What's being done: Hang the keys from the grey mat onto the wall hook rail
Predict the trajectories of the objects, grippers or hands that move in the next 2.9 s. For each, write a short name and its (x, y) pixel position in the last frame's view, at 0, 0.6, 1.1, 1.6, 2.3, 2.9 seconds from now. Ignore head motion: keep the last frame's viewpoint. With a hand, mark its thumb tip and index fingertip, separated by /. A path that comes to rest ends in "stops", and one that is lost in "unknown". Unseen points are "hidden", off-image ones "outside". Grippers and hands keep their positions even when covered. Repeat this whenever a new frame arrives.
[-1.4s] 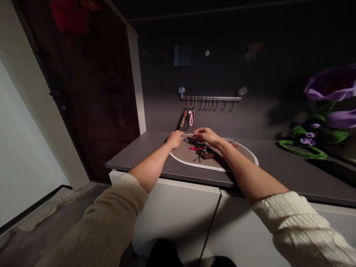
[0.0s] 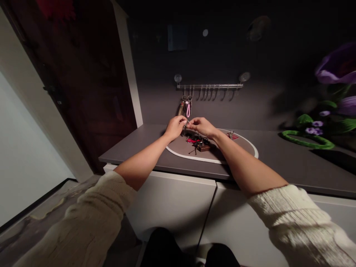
small silver key on ring: (186, 127) (187, 126) (193, 121) (197, 106) (194, 102) (195, 104)
right hand: (186, 127)/(189, 127) (189, 122)/(190, 123) (194, 117)/(196, 118) (200, 101)/(200, 100) (196, 95)/(196, 94) (196, 99)/(194, 98)

